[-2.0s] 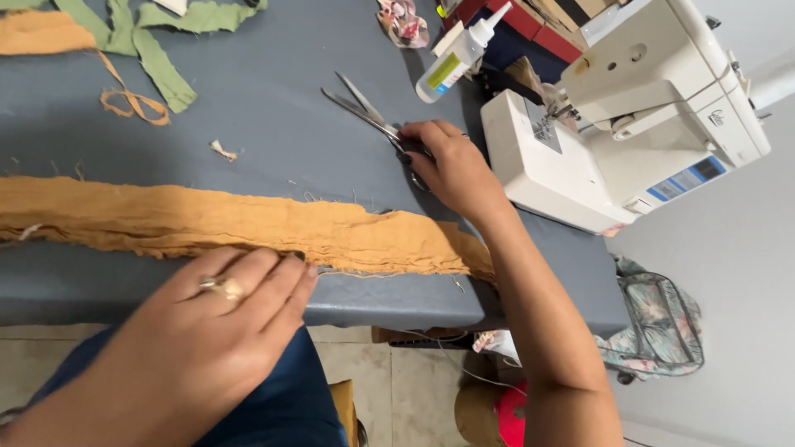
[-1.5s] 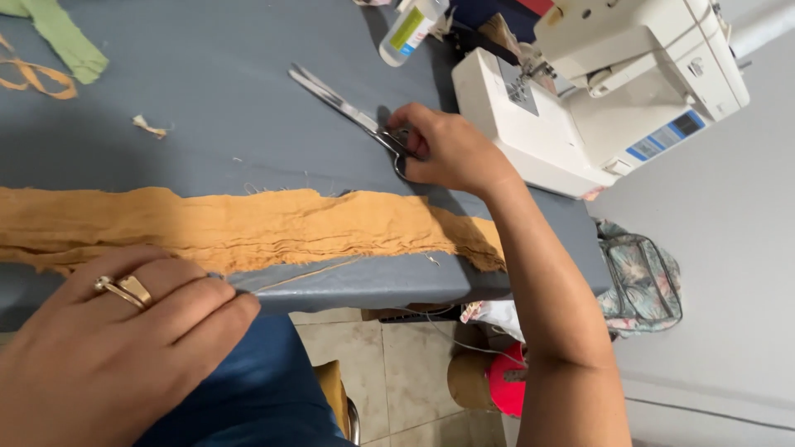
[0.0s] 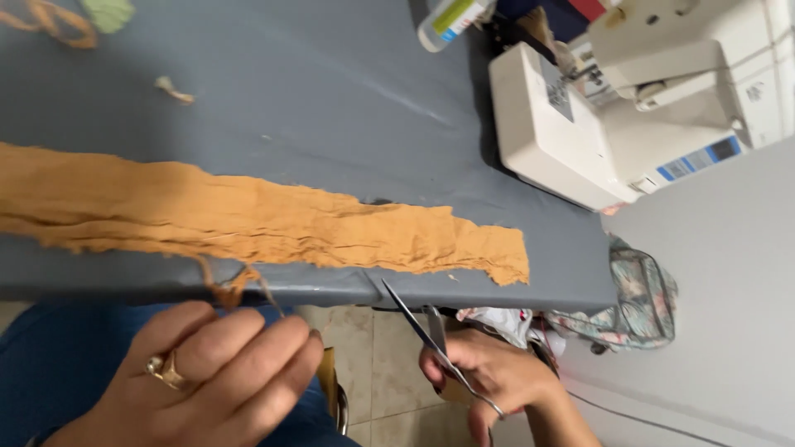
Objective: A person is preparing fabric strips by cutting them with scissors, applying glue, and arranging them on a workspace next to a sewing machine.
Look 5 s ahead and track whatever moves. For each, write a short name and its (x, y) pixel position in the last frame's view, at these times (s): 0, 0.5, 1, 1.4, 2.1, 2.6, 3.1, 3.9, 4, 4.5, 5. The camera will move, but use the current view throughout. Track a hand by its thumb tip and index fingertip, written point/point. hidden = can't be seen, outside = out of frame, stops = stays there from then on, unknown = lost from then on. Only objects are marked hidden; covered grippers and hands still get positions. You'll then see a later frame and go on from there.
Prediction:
metal scissors: (441, 356) (399, 334) (381, 300) (376, 308) (317, 289) (329, 279) (378, 238) (352, 16) stops
long orange fabric strip: (186, 209) (186, 209) (186, 209) (186, 209) (186, 209) (186, 209) (186, 209) (186, 209) (186, 209) (52, 202) (46, 178)
tangled clump of orange threads: (231, 289) (267, 280) (274, 282) (270, 296) (278, 332) (263, 337) (264, 377) outside stops
left hand: (318, 358)/(301, 358) (246, 322)/(210, 337) (244, 323)/(241, 348) (227, 337)/(240, 341) (226, 363)/(196, 395) (209, 367)/(181, 397) (195, 412)/(162, 435) outside outside (85, 358)/(127, 269) (151, 335)/(128, 271)
right hand: (466, 444)/(442, 384) (446, 425)/(445, 371) (416, 367)/(429, 327) (425, 385)/(436, 332) (356, 362)/(373, 305) (354, 346)/(382, 292) (424, 341)/(406, 292) (388, 56)/(378, 27) (349, 52)/(328, 38) (230, 72)/(215, 58) (107, 151)/(149, 148)

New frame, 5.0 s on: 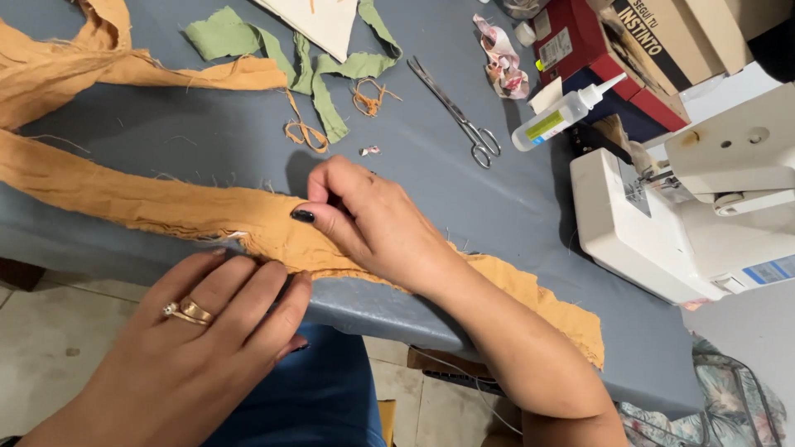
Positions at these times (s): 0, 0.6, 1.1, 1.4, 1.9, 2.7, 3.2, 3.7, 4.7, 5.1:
long orange fabric strip: (261, 219) (257, 208) (251, 210) (259, 207) (261, 224) (316, 260) (341, 237) (311, 213) (325, 222) (312, 222)
left hand: (307, 336)/(304, 287) (324, 331)/(280, 286) (340, 268)/(347, 263) (343, 290)/(349, 290) (340, 320)/(367, 291) (348, 323)/(339, 302) (436, 347)/(468, 306) (364, 320)/(404, 286) (283, 261)/(318, 248) (257, 242)/(281, 248)
right hand: (305, 205)/(324, 205) (299, 199)/(301, 185) (300, 200)/(298, 187) (308, 184)/(307, 172) (394, 208)/(387, 199) (583, 361)/(571, 341) (590, 309)/(570, 290) (369, 225)/(354, 213) (366, 216)/(379, 214) (362, 227)/(340, 205)

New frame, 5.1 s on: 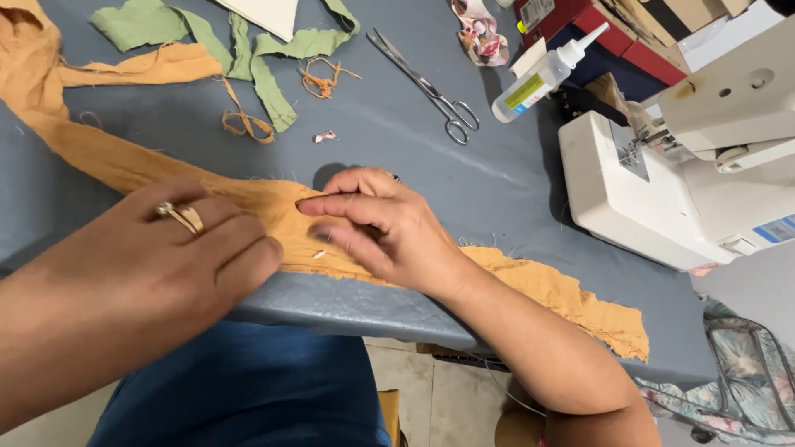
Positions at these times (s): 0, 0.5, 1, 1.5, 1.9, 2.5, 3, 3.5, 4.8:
long orange fabric strip: (288, 223) (269, 220) (235, 231) (147, 178) (151, 132) (124, 166) (106, 175) (96, 174) (28, 167)
left hand: (218, 253)/(245, 258) (135, 232)/(170, 243) (147, 284)/(186, 266) (13, 213)/(50, 212) (168, 170)/(135, 172) (50, 154)/(55, 85) (1, 225)/outside (60, 184)/outside outside
right hand: (333, 226)/(306, 206) (314, 271)/(298, 195) (278, 233)/(244, 176) (195, 164)/(204, 161) (195, 170)/(190, 137) (200, 158)/(142, 137) (136, 250)/(121, 130) (139, 247)/(123, 122) (145, 283)/(65, 212)

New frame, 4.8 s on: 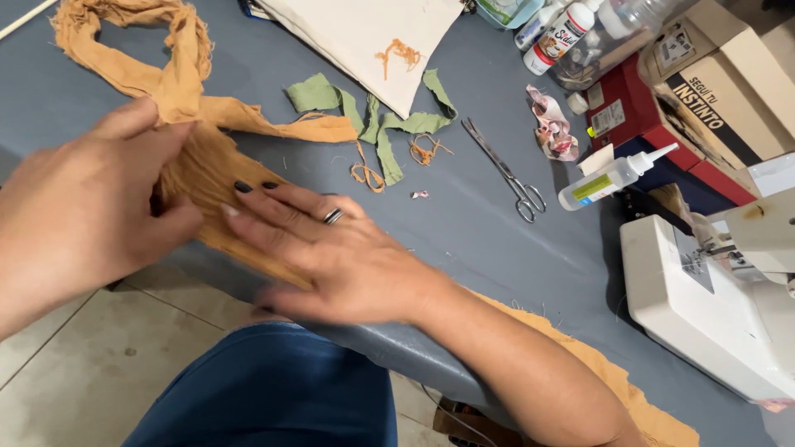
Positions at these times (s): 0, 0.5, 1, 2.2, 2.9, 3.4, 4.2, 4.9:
long orange fabric strip: (217, 180) (211, 181) (216, 194) (254, 187) (271, 198) (275, 195) (306, 222) (234, 179)
left hand: (182, 200)/(184, 134) (140, 156)/(123, 130) (182, 174)/(192, 162) (294, 267)/(335, 264) (337, 285)/(341, 298) (334, 287)/(343, 302) (303, 336)/(363, 333) (306, 327)/(350, 317)
right hand: (266, 284)/(237, 217) (284, 235)/(235, 216) (260, 281)/(221, 214) (312, 189)/(325, 201) (313, 185)/(326, 198) (311, 187)/(318, 195) (311, 182)/(328, 188) (299, 230)/(269, 201)

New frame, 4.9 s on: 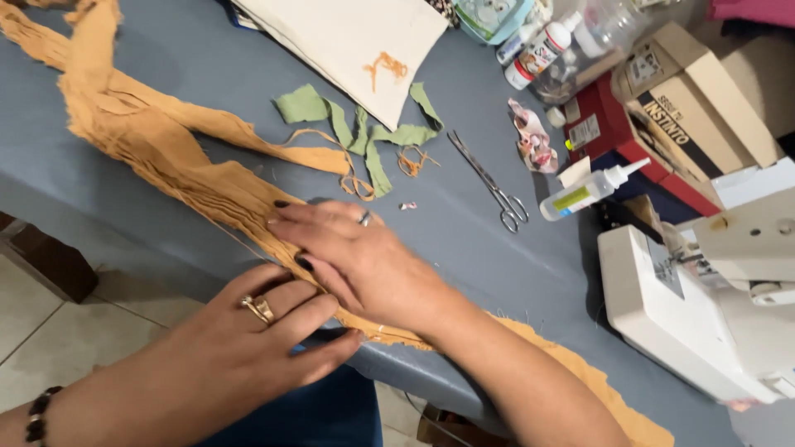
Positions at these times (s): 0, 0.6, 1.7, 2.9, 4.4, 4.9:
metal scissors: (491, 184) (491, 184) (491, 184) (491, 184) (493, 192) (375, 397)
long orange fabric strip: (242, 205) (246, 214) (228, 205) (276, 243) hidden hidden
left hand: (312, 348)/(355, 337) (179, 237)/(212, 237) (181, 146)/(173, 134) (232, 247)/(261, 179) unknown
right hand: (307, 255)/(276, 226) (297, 278)/(265, 218) (290, 297)/(255, 230) (311, 301)/(294, 218) (508, 236)/(514, 214) outside/(337, 413)

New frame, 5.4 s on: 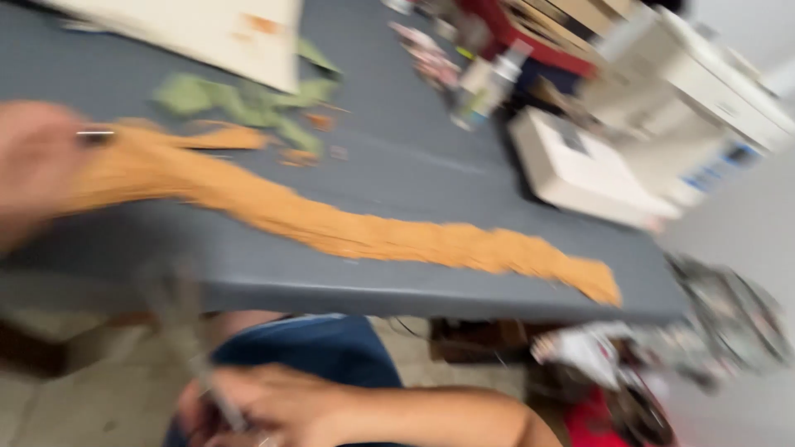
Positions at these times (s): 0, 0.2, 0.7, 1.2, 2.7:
metal scissors: (201, 366) (157, 336) (143, 301) (129, 293) (142, 296)
long orange fabric strip: hidden (248, 197) (244, 208) (245, 214) (231, 222)
right hand: (218, 444)/(193, 427) (163, 412)/(166, 402) (126, 388)/(157, 375) (140, 364)/(148, 358) (113, 376)/(161, 366)

